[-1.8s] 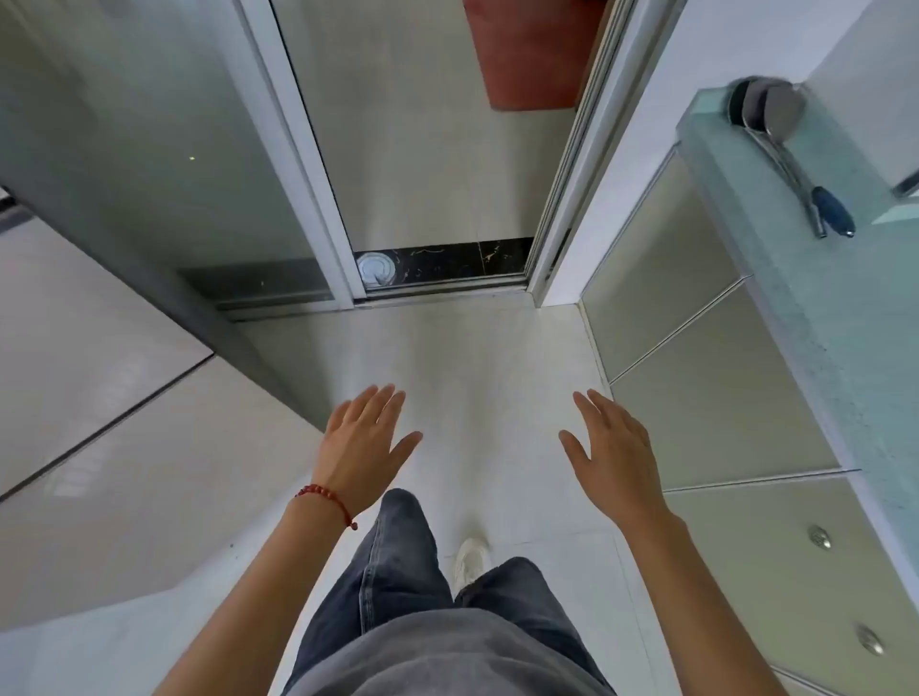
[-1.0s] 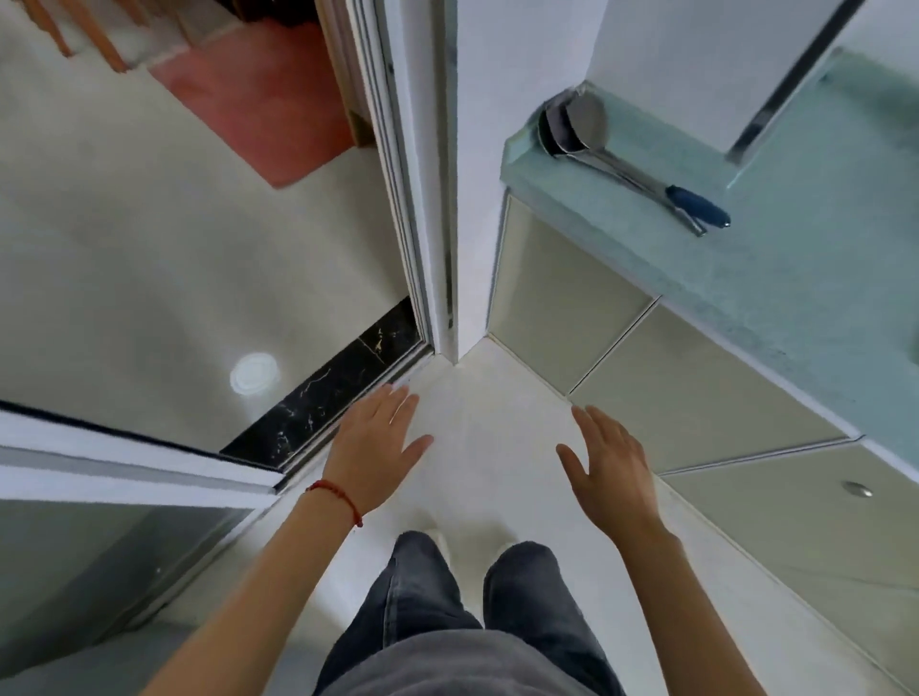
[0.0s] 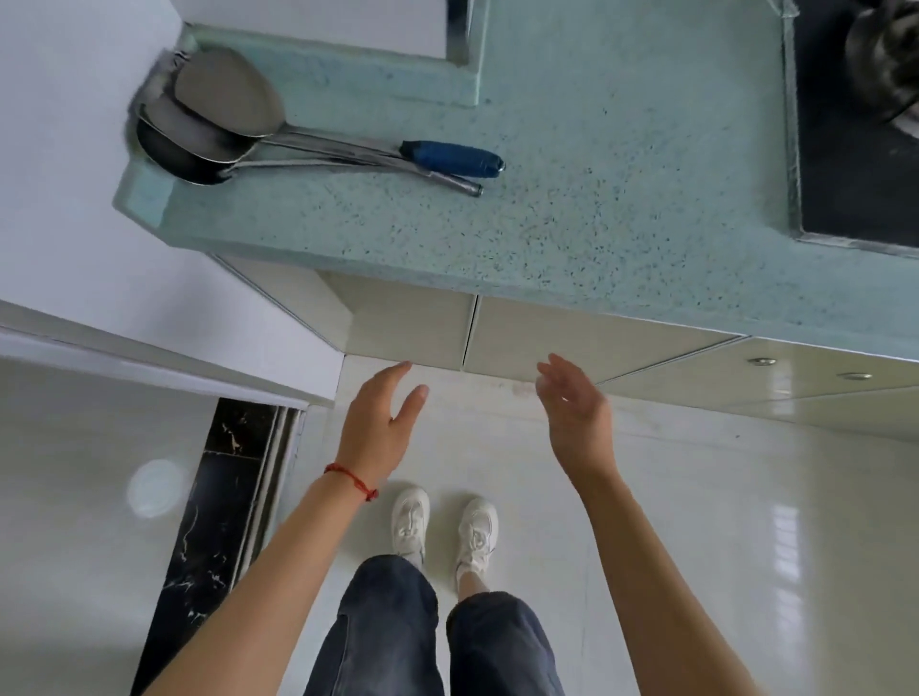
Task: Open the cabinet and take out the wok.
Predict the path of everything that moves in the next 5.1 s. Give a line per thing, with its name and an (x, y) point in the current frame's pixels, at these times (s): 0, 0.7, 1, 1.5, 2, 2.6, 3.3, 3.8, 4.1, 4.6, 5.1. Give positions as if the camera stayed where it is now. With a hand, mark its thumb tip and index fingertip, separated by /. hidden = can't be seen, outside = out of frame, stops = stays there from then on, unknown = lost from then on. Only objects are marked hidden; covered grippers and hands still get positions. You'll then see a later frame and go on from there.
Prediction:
glossy olive cabinet door: (405, 323) (400, 318) (391, 329) (324, 343) (300, 365) (280, 373) (240, 393) stops
glossy olive cabinet door: (582, 342) (583, 345) (596, 359) (621, 400) (623, 420) (644, 426) (626, 432) stops
black wok with long handle: hidden hidden hidden (548, 338) (548, 338) (548, 338) (548, 338) (548, 338) (548, 338) (548, 338) (532, 317)
left hand: (422, 385)/(412, 364) (457, 304)/(459, 273) (442, 342)/(441, 336) (406, 409)/(396, 427) (323, 483)/(313, 495) (198, 535)/(193, 531) (379, 490)/(363, 470) (460, 387)/(442, 377) (480, 375)/(463, 362) (505, 360)/(492, 350) (513, 360)/(502, 340)
right hand: (540, 379)/(542, 359) (506, 317)/(519, 303) (506, 356)/(517, 350) (533, 437)/(536, 460) (581, 510)/(580, 527) (691, 597)/(690, 592) (567, 533)/(593, 500) (561, 410)/(577, 395) (555, 392)/(567, 382) (539, 353)/(552, 342) (535, 338)/(534, 343)

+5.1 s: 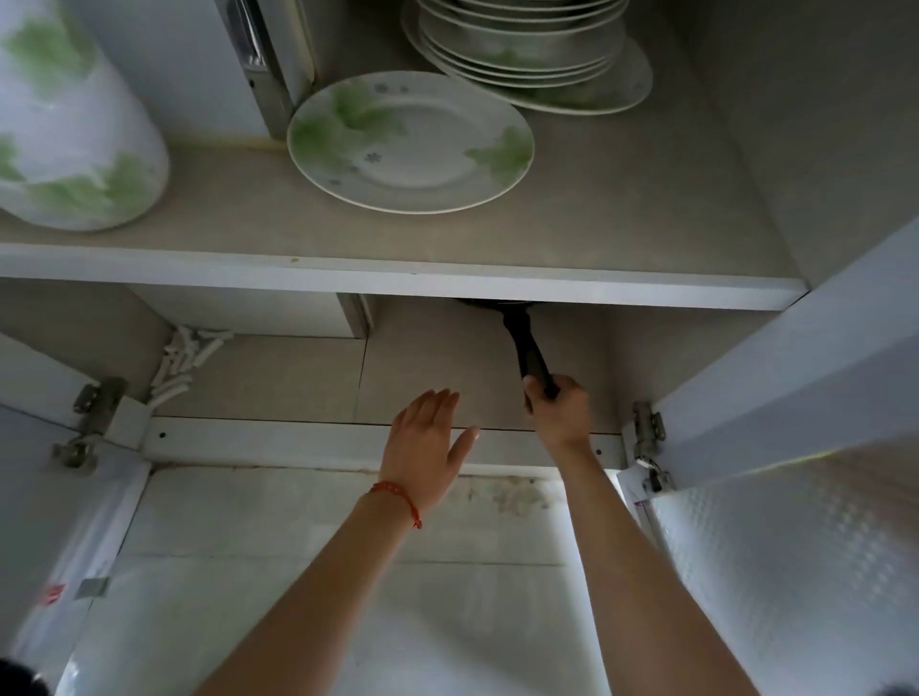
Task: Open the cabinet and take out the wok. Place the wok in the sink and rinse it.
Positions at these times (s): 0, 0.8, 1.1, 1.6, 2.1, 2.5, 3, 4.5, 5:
black wok with long handle: (513, 316) (491, 330) (492, 331) (489, 361) hidden hidden hidden hidden hidden
left hand: (483, 424)/(455, 390) (511, 424)/(516, 439) (512, 428)/(518, 440) (509, 524)/(522, 537) outside unknown
right hand: (527, 378)/(525, 392) (492, 468)/(490, 492) (489, 462)/(488, 486) (489, 580)/(490, 621) unknown

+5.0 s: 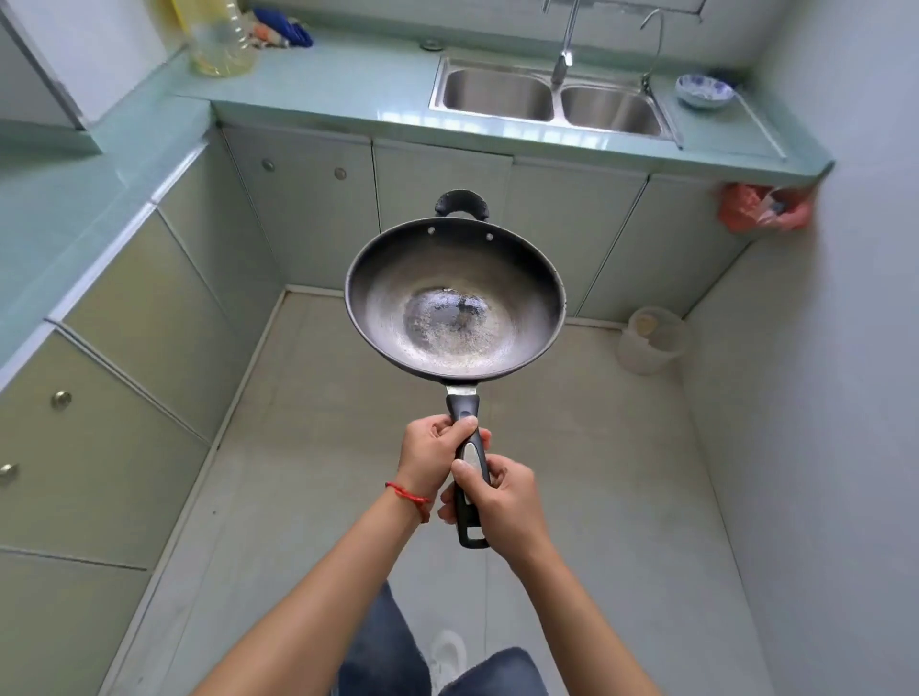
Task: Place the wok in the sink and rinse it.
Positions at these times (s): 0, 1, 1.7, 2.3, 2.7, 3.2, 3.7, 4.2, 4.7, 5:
black wok with long handle: (455, 300) (507, 64) (516, 32) (515, 44) (511, 49) (508, 52) (506, 58) (509, 54) (519, 56) (519, 59)
left hand: (474, 421)/(480, 436) (512, 138)/(515, 147) (522, 89)/(524, 93) (521, 94)/(525, 93) (517, 95)/(520, 97) (521, 85)/(515, 98) (515, 86)/(511, 96) (520, 77)/(518, 87) (521, 72)/(515, 92) (521, 74)/(513, 96)
right hand: (455, 465)/(458, 483) (504, 142)/(506, 145) (516, 85)/(518, 88) (518, 84)/(520, 84) (514, 82)/(516, 82) (512, 78)/(513, 83) (507, 78)/(508, 84) (539, 76)/(535, 86) (566, 67)/(564, 77) (566, 65)/(563, 65)

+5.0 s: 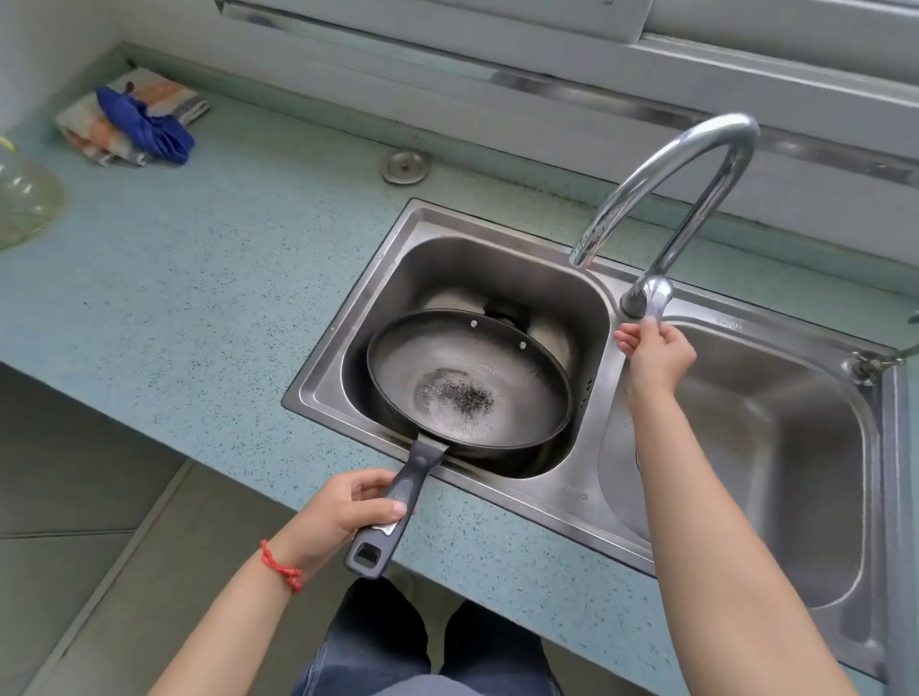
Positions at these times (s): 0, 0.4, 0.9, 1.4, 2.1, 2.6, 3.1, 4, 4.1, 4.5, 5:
black wok with long handle: (470, 382) (470, 381) (468, 382) (464, 383) (430, 387) (423, 382) (420, 380) (394, 369) (394, 365) (386, 359) (378, 334)
left hand: (406, 516)/(417, 490) (406, 518)/(416, 491) (407, 518)/(417, 489) (408, 514)/(420, 488) (421, 475)/(416, 496) (419, 495)/(422, 490) (432, 541)/(417, 556) (442, 536)/(449, 546) (451, 527)/(447, 542) (472, 517)/(452, 558) (453, 498)/(443, 535)
right hand: (648, 321)/(636, 326) (628, 312)/(615, 319) (654, 321)/(648, 327) (657, 319)/(645, 327) (363, 485)/(369, 511) (358, 515)/(362, 529) (379, 574)/(375, 590) (375, 629)/(383, 648) (377, 631)/(382, 651) (413, 613)/(406, 636) (396, 588)/(408, 617)

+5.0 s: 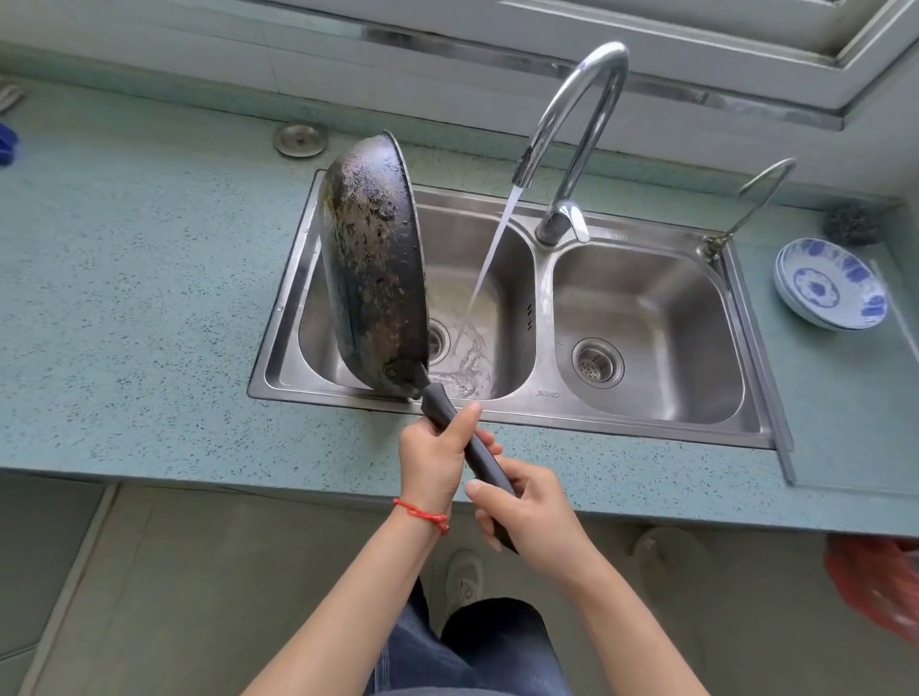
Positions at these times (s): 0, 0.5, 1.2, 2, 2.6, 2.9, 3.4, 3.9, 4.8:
black wok with long handle: (376, 268) (379, 268) (443, 302) (467, 289) (482, 289) (487, 292) (443, 283) (465, 283) (456, 274)
left hand: (477, 402)/(480, 433) (467, 389)/(466, 409) (495, 401)/(491, 422) (520, 385)/(517, 407) (520, 386)/(517, 404) (527, 387)/(523, 406) (500, 375)/(497, 402) (506, 373)/(502, 399) (518, 372)/(508, 402)
right hand: (462, 481)/(483, 496) (457, 495)/(458, 492) (477, 490)/(469, 496) (505, 464)/(497, 467) (502, 465)/(501, 466) (504, 465)/(505, 466) (482, 442)/(472, 436) (482, 440)/(475, 435) (499, 442)/(483, 428)

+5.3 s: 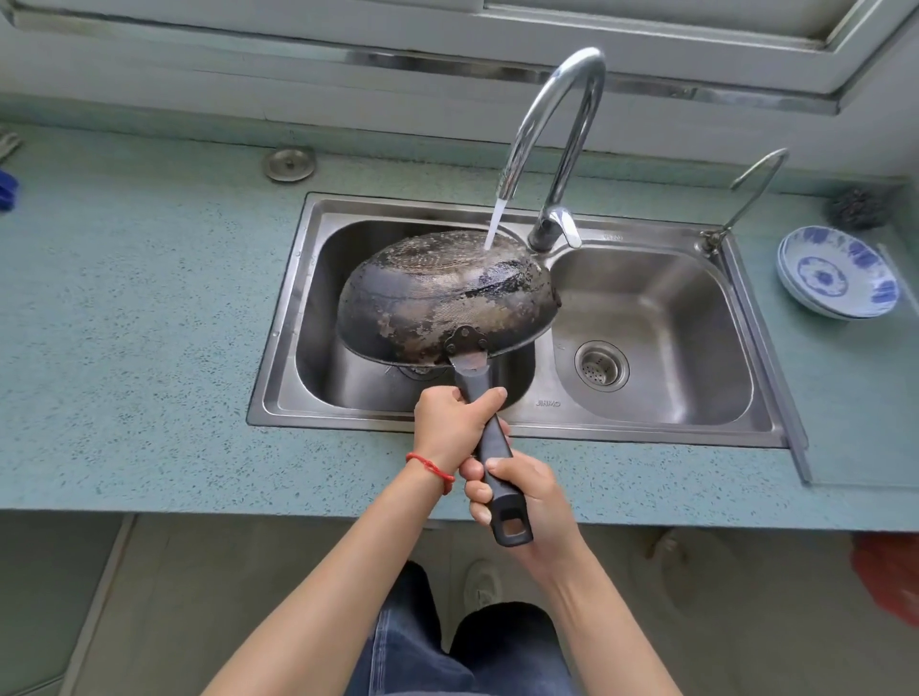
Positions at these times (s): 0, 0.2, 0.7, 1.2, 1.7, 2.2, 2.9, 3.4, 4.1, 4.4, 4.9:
black wok with long handle: (448, 297) (461, 299) (440, 292) (386, 299) (383, 301) (380, 299) (387, 289) (398, 284) (407, 294) (436, 299) (466, 302)
left hand: (509, 390)/(492, 423) (504, 390)/(497, 415) (515, 383)/(525, 402) (499, 395)/(513, 431) (483, 410)/(499, 406) (513, 418)/(518, 424) (513, 427)/(515, 435) (492, 422)/(504, 427) (476, 417)/(479, 432) (492, 413)/(497, 431) (510, 413)/(516, 432)
right hand: (481, 462)/(471, 454) (480, 466)/(478, 467) (501, 483)/(493, 470) (500, 455)/(507, 488) (478, 472)/(487, 508) (513, 512)/(514, 514) (493, 508)/(495, 497) (495, 520)/(483, 509) (472, 495)/(460, 506) (477, 483)/(465, 481) (496, 489)/(489, 494)

